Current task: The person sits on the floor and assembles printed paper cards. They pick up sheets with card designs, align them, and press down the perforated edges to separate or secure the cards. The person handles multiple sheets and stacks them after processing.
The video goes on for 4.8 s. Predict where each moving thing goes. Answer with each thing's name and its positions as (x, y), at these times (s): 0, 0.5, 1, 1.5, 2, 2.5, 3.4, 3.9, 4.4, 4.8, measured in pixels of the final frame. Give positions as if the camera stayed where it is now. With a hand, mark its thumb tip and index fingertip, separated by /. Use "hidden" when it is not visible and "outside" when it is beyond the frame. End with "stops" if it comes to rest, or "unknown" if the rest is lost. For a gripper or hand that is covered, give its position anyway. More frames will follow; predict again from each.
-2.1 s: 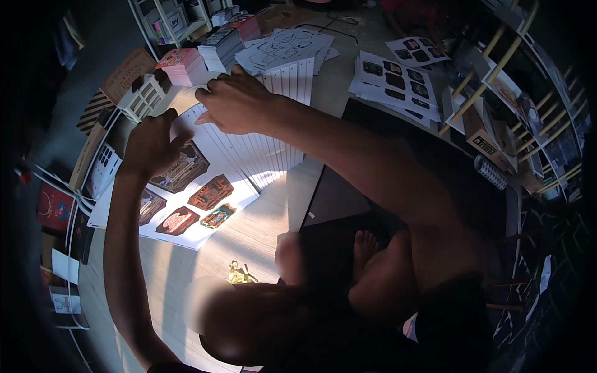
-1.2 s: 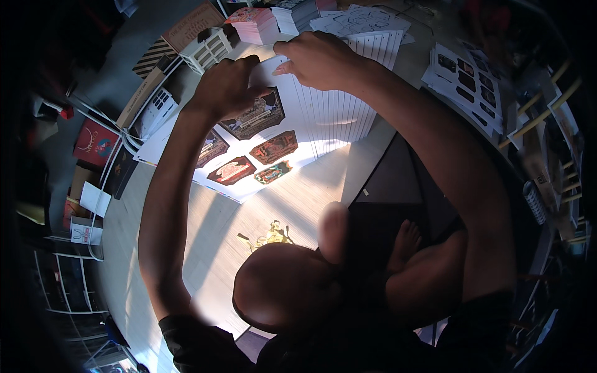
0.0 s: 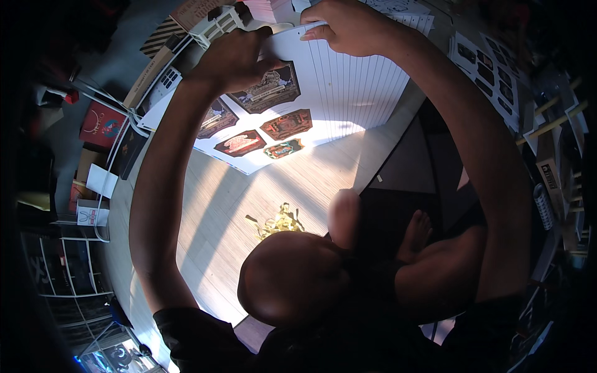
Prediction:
stack of printed card sheets: (298, 101) (299, 101) (300, 97) (312, 98) (311, 97) (282, 102) (302, 96) (311, 95) (302, 94) (306, 93)
left hand: (276, 64)/(265, 41) (274, 65)/(267, 35) (280, 56)/(262, 39) (275, 56)/(263, 37) (273, 55)/(268, 31) (248, 58)/(238, 38) (268, 53)/(268, 29) (285, 50)/(285, 21) (281, 57)/(275, 32) (286, 56)/(277, 34)
right hand: (315, 36)/(309, 28) (315, 37)/(310, 28) (303, 35)/(306, 24) (308, 39)/(307, 35) (306, 40)/(317, 32) (279, 39)/(290, 32) (323, 30)/(325, 15) (339, 29)/outside (314, 44)/outside (309, 48)/(308, 8)

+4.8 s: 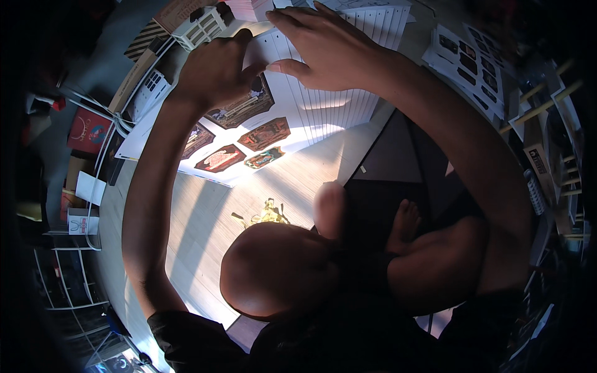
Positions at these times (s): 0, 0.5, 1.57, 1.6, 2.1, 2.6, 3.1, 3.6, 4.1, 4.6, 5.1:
stack of printed card sheets: (280, 106) (281, 106) (295, 98) (290, 97) (296, 102) (405, 108) (431, 141) stops
left hand: (258, 68)/(247, 43) (258, 60)/(248, 30) (229, 74)/(227, 66) (231, 75)/(229, 67) (167, 38)/(173, 14) (392, 40)/(389, 24) (439, 106)/(440, 92) (427, 181)/(426, 162) (421, 183)/(421, 163) stops
right hand: (282, 59)/(278, 15) (279, 43)/(277, 31) (409, 125)/(410, 125) (407, 132)/(407, 132) (337, 156)/(329, 145) (394, 182)/(393, 179) (415, 207)/(413, 208) (420, 203)/(416, 204) (429, 209)/(425, 209) (426, 211)/(425, 214) (431, 210)/(426, 213)

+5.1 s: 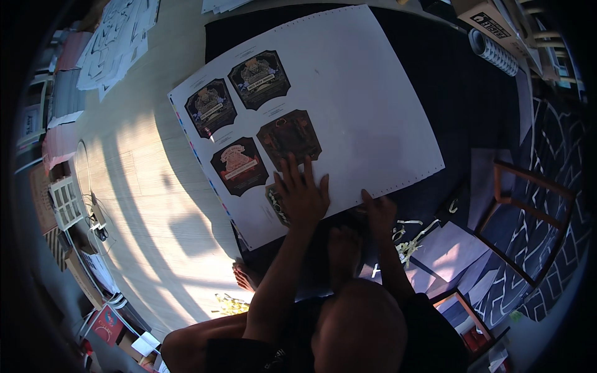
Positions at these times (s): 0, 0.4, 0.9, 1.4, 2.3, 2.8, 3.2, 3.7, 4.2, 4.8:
stack of printed card sheets: (306, 108) (308, 107) (305, 108) (304, 110) (309, 119) stops
right hand: (364, 193)/(362, 195) (364, 194)/(366, 193) (361, 196)/(367, 196) (362, 195)/(365, 198) (369, 197)/(372, 196) (395, 185)/(389, 185) (391, 185)/(389, 186) (385, 181)/(384, 181) (383, 184)/(387, 183) (396, 188)/(401, 186)

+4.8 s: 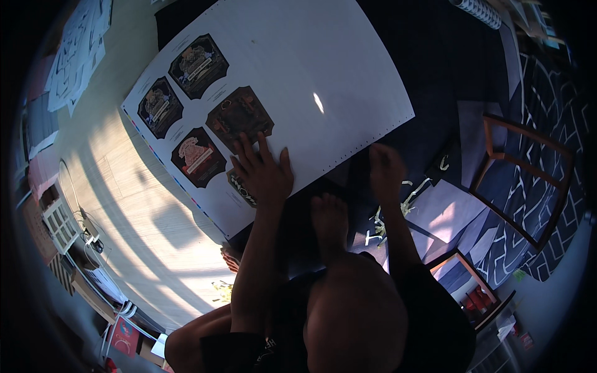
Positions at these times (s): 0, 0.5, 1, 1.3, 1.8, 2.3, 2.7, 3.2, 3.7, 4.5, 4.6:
right hand: (372, 149)/(377, 146) (352, 139)/(357, 147) (352, 139)/(358, 148) (350, 139)/(358, 147) (354, 140)/(362, 143) (338, 154)/(346, 149) (332, 150)/(339, 154) (332, 147)/(337, 152) (331, 147)/(337, 153) (350, 150)/(358, 154) (349, 156)/(356, 157)

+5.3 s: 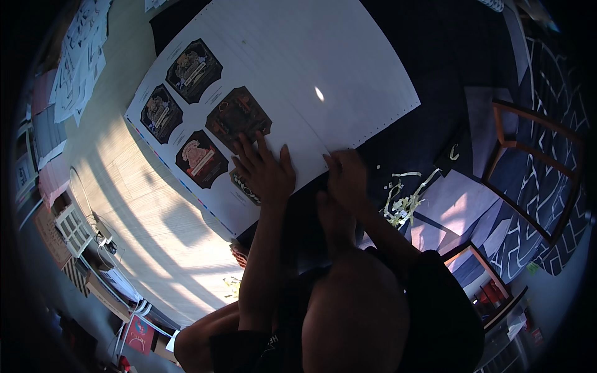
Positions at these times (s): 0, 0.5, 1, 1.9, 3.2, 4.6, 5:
right hand: (328, 158)/(334, 158) (329, 154)/(332, 156) (328, 155)/(332, 157) (321, 158)/(325, 162) (339, 146)/(343, 150) (339, 158)/(345, 154) (335, 152)/(339, 158)

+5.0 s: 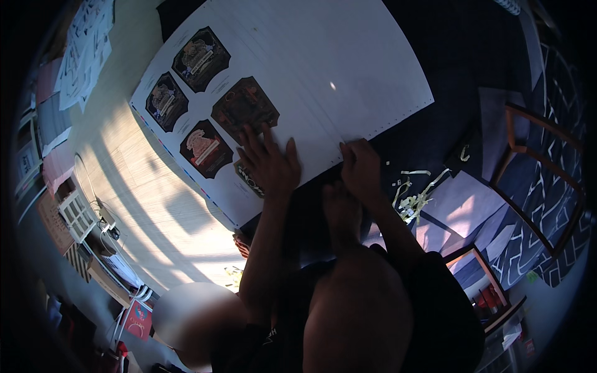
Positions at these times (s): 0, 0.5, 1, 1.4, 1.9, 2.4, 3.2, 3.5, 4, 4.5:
right hand: (344, 146)/(348, 152) (346, 146)/(355, 146) (360, 138)/(372, 134) (362, 135)/(365, 140) (361, 135)/(365, 139) (367, 139)/(379, 136) (367, 150)/(368, 145) (360, 157)/(357, 151) (359, 153)/(357, 146) (359, 149)/(357, 147)

